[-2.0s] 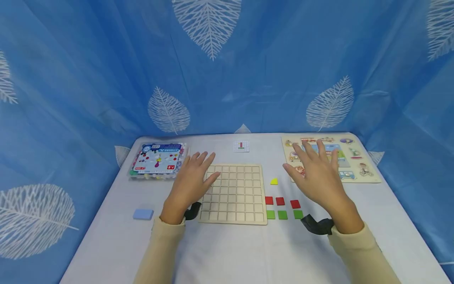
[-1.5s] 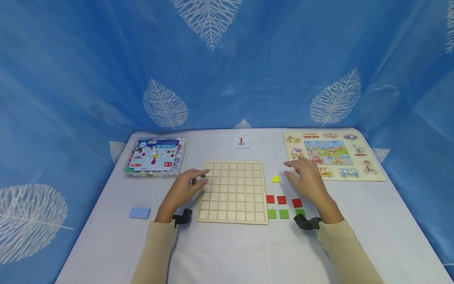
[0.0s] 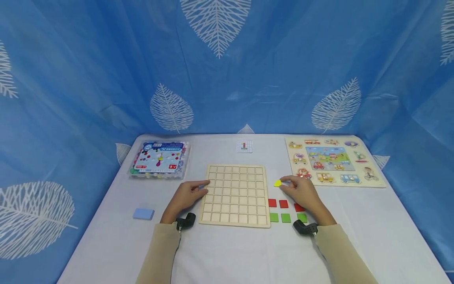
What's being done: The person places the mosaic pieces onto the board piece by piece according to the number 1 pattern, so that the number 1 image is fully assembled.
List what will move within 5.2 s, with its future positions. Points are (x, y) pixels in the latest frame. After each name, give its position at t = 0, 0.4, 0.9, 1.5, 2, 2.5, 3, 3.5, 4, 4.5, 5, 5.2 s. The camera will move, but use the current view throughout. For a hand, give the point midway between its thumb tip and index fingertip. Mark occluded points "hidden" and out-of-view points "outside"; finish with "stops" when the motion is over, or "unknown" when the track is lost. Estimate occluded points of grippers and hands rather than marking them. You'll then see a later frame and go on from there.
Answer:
yellow mosaic tile: (278, 184) (277, 184) (277, 183) (262, 177) (244, 175) (231, 174) (228, 176) stops
right hand: (282, 185) (282, 185) (282, 185) (265, 178) (247, 175) (234, 175) (231, 177) (231, 178) (232, 177) (234, 181) (268, 182) (277, 186)

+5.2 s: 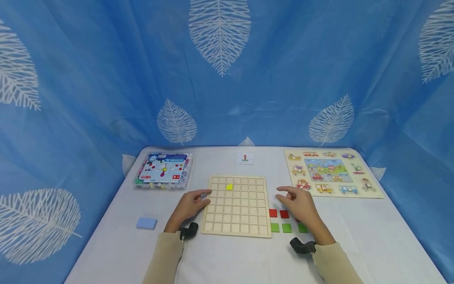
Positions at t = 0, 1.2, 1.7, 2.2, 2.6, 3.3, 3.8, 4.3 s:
red square tile: hidden (299, 217) (298, 216) (298, 212) (296, 210) (289, 203) (281, 195) (255, 195)
right hand: (277, 195) (304, 217) (303, 217) (302, 214) (301, 210) (294, 207) (285, 198) (259, 197)

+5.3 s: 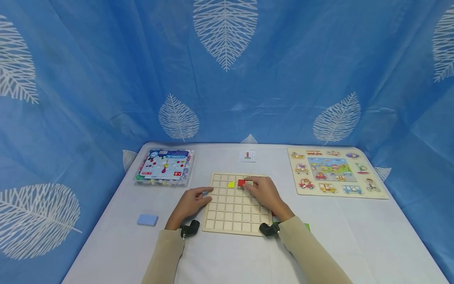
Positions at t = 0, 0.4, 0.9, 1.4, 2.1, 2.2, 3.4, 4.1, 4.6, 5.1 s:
right hand: (245, 183) (242, 185) (242, 184) (242, 185) (260, 184) (266, 185) (293, 214) stops

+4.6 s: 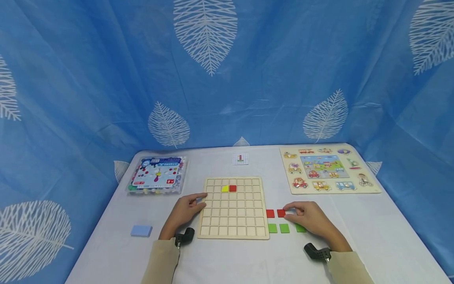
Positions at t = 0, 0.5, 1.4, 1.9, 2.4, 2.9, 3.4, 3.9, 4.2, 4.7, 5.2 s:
red square tile: (281, 213) (281, 212) (281, 207) (271, 205) (254, 205) (243, 203) (235, 192) stops
right hand: (286, 215) (286, 214) (286, 209) (276, 208) (259, 208) (247, 205) (239, 193) (236, 194) stops

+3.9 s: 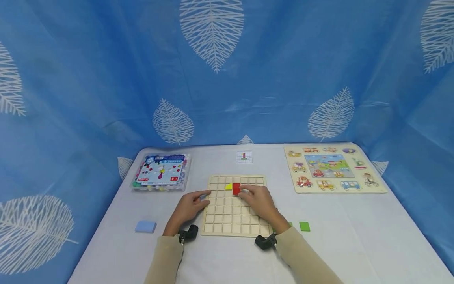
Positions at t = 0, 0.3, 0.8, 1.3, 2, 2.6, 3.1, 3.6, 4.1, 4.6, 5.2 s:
right hand: (240, 192) (239, 192) (239, 194) (239, 194) (240, 193) (256, 185) (274, 198) (280, 210) stops

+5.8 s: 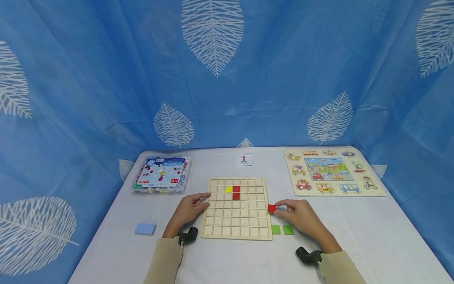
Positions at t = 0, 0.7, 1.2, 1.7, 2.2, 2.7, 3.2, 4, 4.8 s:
red square tile: (272, 208) (259, 210) (249, 208) (242, 207) (237, 204) stops
right hand: (277, 211) (263, 212) (253, 211) (245, 209) (241, 206) (240, 205) (240, 205) (240, 205) (246, 211)

